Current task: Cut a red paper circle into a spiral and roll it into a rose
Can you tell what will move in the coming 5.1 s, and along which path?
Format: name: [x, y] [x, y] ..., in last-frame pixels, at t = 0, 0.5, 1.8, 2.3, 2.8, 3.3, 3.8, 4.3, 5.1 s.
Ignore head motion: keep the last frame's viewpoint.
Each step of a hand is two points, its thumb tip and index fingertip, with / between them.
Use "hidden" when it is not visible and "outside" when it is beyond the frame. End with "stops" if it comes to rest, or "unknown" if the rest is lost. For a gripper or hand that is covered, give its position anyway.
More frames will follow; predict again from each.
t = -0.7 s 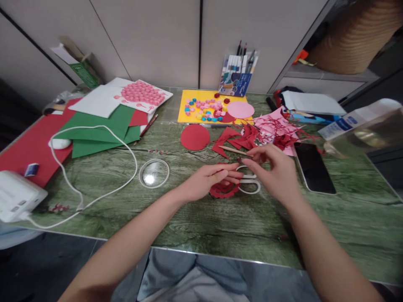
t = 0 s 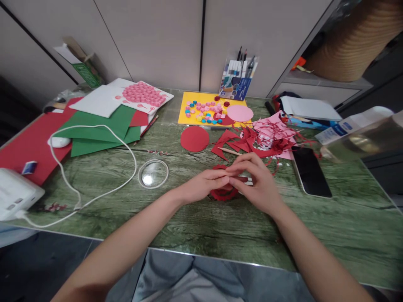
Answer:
left hand: [233, 181]/[246, 179] [232, 183]/[243, 177] [227, 173]/[227, 173] [229, 175]/[230, 175] [228, 173]/[228, 173] stops
right hand: [230, 177]/[227, 172] [229, 178]/[227, 173] [234, 171]/[233, 167] [237, 170]/[235, 168] [233, 173]/[231, 172] [234, 172]/[232, 170] [236, 171]/[233, 169] [237, 171]/[231, 168] [234, 171]/[233, 171]

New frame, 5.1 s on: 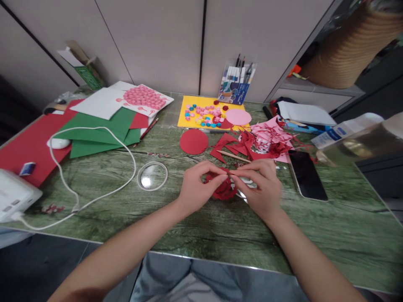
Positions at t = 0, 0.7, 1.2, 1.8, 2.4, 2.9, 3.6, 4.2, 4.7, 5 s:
left hand: [226, 176]/[225, 176] [227, 177]/[230, 176] [227, 177]/[231, 177] [226, 175]/[226, 175] [227, 176]/[227, 175] [224, 180]/[230, 179] [230, 187]/[233, 185] [237, 192]/[233, 189] [234, 196]/[231, 197] [227, 177]/[226, 179]
right hand: [232, 174]/[231, 173] [231, 176]/[233, 175] [229, 178]/[234, 178] [232, 174]/[228, 170] [231, 175]/[230, 174] [227, 178]/[231, 179] [224, 184]/[236, 185] [228, 186]/[242, 187] [220, 202]/[242, 194] [230, 178]/[249, 183]

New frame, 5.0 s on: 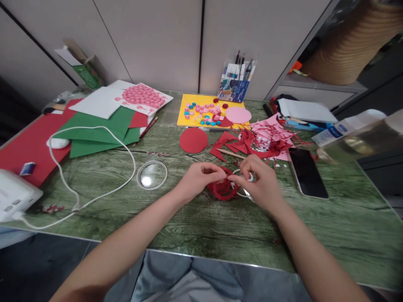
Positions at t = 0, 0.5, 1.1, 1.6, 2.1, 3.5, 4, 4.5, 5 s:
left hand: [227, 175]/[225, 177] [226, 173]/[226, 172] [224, 176]/[226, 164] [223, 175]/[224, 163] [226, 176]/[225, 157] [233, 185]/[231, 173] [227, 178]/[225, 165] stops
right hand: [230, 176]/[249, 181] [229, 174]/[238, 177] [226, 177]/[226, 173] [229, 173]/[221, 165] [238, 170]/[231, 163] [227, 178]/[229, 180] [226, 177]/[225, 175] [228, 175]/[221, 171] [229, 174]/[225, 172]

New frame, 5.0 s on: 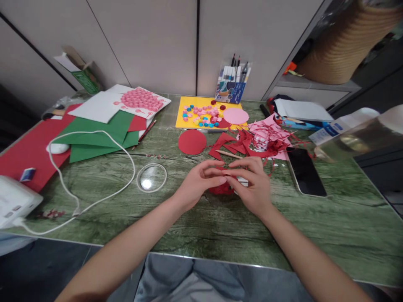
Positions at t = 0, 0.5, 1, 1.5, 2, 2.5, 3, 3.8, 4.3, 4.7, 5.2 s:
left hand: [227, 181]/[224, 166] [230, 184]/[227, 169] [228, 182]/[224, 167] [229, 180]/[225, 163] [231, 185]/[229, 168] [232, 189]/[230, 170] [233, 190]/[230, 172] [227, 183]/[225, 169] [226, 184]/[225, 168] [225, 178]/[222, 165] [230, 183]/[226, 167]
right hand: [227, 175]/[223, 173] [226, 178]/[227, 182] [225, 180]/[223, 178] [226, 177]/[219, 174] [225, 178]/[226, 181] [224, 181]/[231, 185] [223, 184]/[235, 188] [224, 180]/[226, 180] [224, 182]/[218, 179] [225, 176]/[219, 173] [226, 176]/[224, 178]

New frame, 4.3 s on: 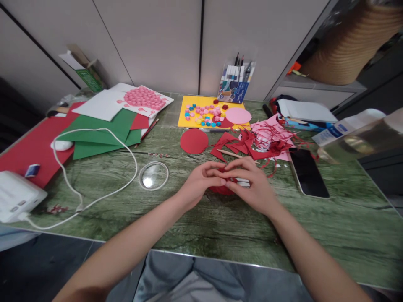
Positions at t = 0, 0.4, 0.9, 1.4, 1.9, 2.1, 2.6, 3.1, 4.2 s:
right hand: [226, 181]/[220, 178] [227, 176]/[222, 172] [228, 175]/[227, 177] [227, 180]/[230, 183] [224, 183]/[227, 182] [226, 182]/[224, 179] [228, 176]/[222, 174] [230, 175]/[228, 175] [229, 181]/[219, 178]

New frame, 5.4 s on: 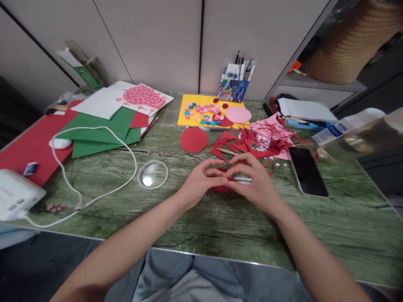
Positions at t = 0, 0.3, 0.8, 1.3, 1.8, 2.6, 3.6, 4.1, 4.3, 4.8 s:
right hand: [225, 180]/[226, 179] [227, 180]/[218, 176] [227, 174]/[225, 174] [227, 178]/[229, 180] [227, 178]/[217, 172] [227, 176]/[227, 176] [228, 175]/[218, 171] [228, 174]/[226, 173] [228, 174]/[229, 174] [226, 179]/[225, 177]

